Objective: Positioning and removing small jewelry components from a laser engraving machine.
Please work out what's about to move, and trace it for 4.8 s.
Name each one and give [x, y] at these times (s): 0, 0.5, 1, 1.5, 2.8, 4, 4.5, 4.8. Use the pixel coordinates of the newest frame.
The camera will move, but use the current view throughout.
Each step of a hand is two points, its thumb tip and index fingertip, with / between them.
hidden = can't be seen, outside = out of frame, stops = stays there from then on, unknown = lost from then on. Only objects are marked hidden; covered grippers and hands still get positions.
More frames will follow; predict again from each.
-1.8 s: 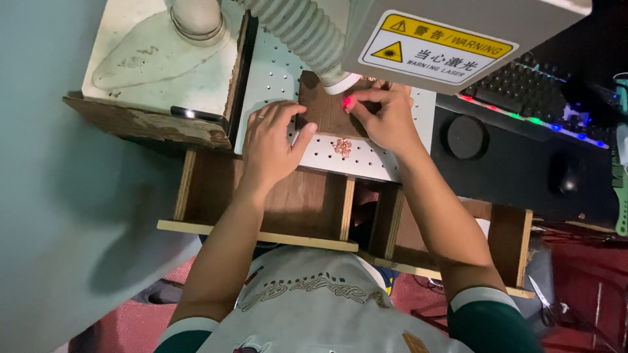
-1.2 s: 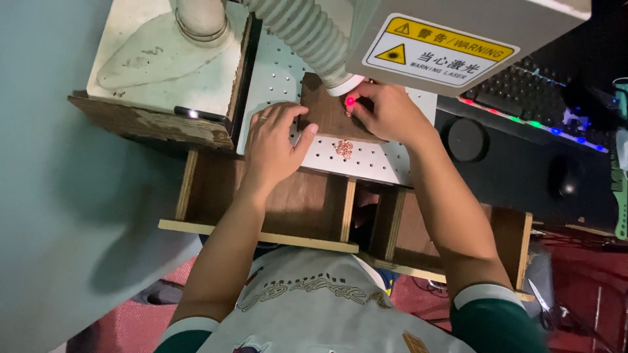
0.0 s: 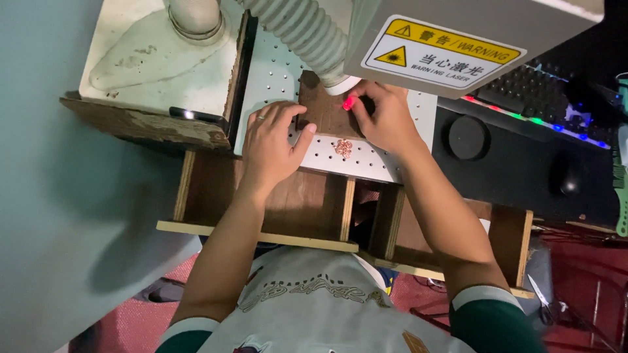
left hand: [314, 126]/[303, 109] [313, 125]/[303, 109] [314, 127]/[302, 111] [317, 129]/[302, 106] [318, 139]/[298, 99] stops
right hand: [351, 99]/[348, 101] [356, 97]/[352, 97] [354, 107]/[350, 106] [365, 104]/[356, 102] [370, 134]/[385, 97] [371, 130]/[387, 96] [375, 128]/[388, 96] [378, 126]/[390, 97]

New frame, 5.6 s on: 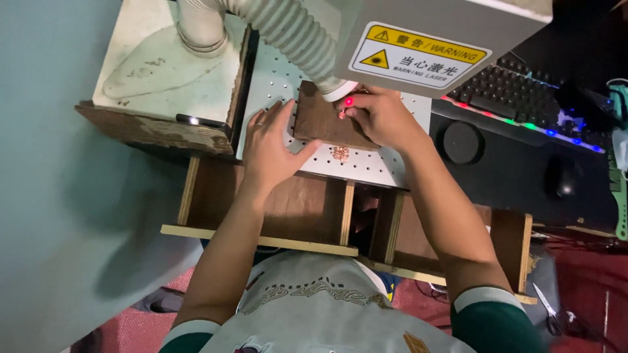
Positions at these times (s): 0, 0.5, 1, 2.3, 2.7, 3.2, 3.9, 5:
small rose-gold jewelry clasp: [341, 114] [345, 124] [362, 177] hidden hidden hidden hidden hidden
small rose-gold jewelry clasp: hidden hidden hidden hidden hidden hidden [352, 152] [340, 122]
left hand: [318, 144]/[291, 99] [338, 140]/[329, 122] [360, 188]/[338, 157] [304, 117]/[288, 111] [308, 128]/[296, 117] [309, 127]/[297, 114] [352, 161]/[351, 152] [338, 128]/[333, 127]
right hand: [344, 112]/[341, 113] [348, 122]/[348, 123] [367, 176]/[361, 170] [380, 87]/[380, 81] [364, 122]/[359, 119] [347, 156]/[348, 153] [359, 152]/[359, 143] [344, 124]/[344, 120]

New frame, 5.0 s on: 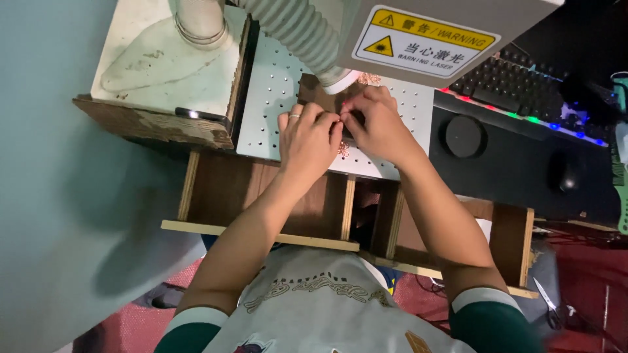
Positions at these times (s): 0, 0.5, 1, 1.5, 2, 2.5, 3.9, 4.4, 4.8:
left hand: [339, 123]/[334, 122] [310, 111]/[301, 104] [311, 112]/[302, 101] [311, 112]/[302, 101] [326, 131]/[297, 90] [323, 137]/[298, 91] stops
right hand: [345, 118]/[346, 115] [345, 107]/[346, 105] [347, 108]/[344, 106] [348, 113]/[341, 110] [373, 121]/[381, 96] [366, 142]/[379, 104] [366, 143]/[379, 105] [368, 140]/[381, 104] [369, 137]/[383, 103]

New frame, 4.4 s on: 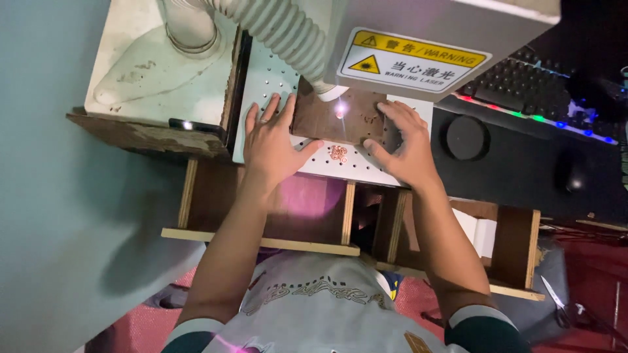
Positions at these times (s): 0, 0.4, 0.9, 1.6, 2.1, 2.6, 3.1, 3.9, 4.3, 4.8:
small rose-gold jewelry clasp: hidden hidden hidden hidden hidden hidden [345, 124] [344, 146] [344, 145] [346, 119]
left hand: [321, 147]/[291, 95] [322, 145]/[292, 95] [322, 143]/[290, 94] [321, 144]/[293, 94] [320, 144]/[298, 98] [319, 143]/[297, 98] [321, 143]/[296, 99] [342, 150]/[342, 146] [338, 148]/[342, 146] [303, 117]/[297, 111]
right hand: [365, 144]/[378, 107] [366, 142]/[380, 107] [376, 127]/[379, 102] [358, 71]/[358, 78] [338, 163]/[335, 153] [336, 147]/[333, 146] [355, 128]/[349, 123] [343, 148]/[341, 145] [347, 140]/[344, 139] [350, 115]/[350, 116]

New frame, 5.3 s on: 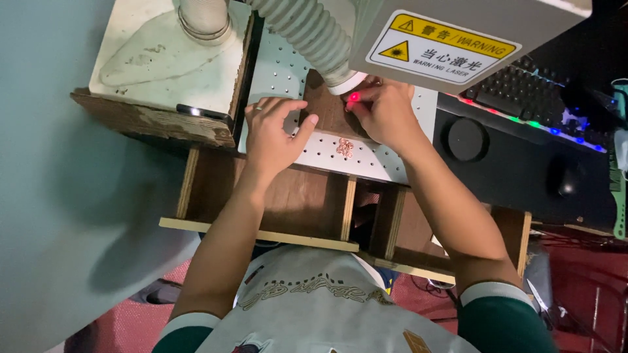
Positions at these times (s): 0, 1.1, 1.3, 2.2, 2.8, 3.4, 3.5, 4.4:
left hand: [314, 117]/[306, 107] [318, 123]/[307, 104] [319, 123]/[307, 103] [322, 135]/[301, 93] stops
right hand: [354, 105]/[350, 104] [353, 118]/[352, 115] [355, 120]/[352, 113] [368, 142]/[381, 104] [365, 144]/[379, 111] [366, 144]/[380, 109] [366, 144]/[380, 109] [371, 141]/[386, 109]

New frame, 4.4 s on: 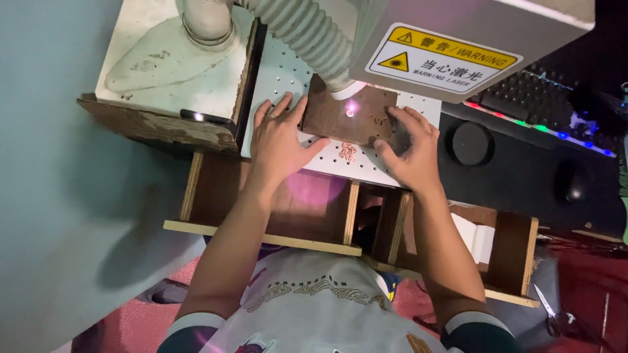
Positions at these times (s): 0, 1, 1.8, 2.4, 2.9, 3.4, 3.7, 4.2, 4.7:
small rose-gold jewelry clasp: [349, 113] [351, 112] [364, 173] [376, 202] [379, 222] [379, 227] [383, 233] [385, 241] [384, 238]
left hand: [327, 142]/[304, 95] [333, 143]/[304, 93] [365, 182]/[346, 150] [375, 209]/[358, 179] [372, 223]/[353, 187] [372, 228]/[354, 189] [376, 233]/[353, 194] [376, 238]/[354, 200] [375, 239]/[355, 197]
right hand: [375, 145]/[390, 112] [354, 108]/[349, 109] [373, 170]/[367, 168] [381, 198]/[374, 200] [390, 212]/[380, 212] [389, 217]/[380, 218] [395, 226]/[384, 226] [397, 241]/[384, 236] [398, 227]/[384, 229]

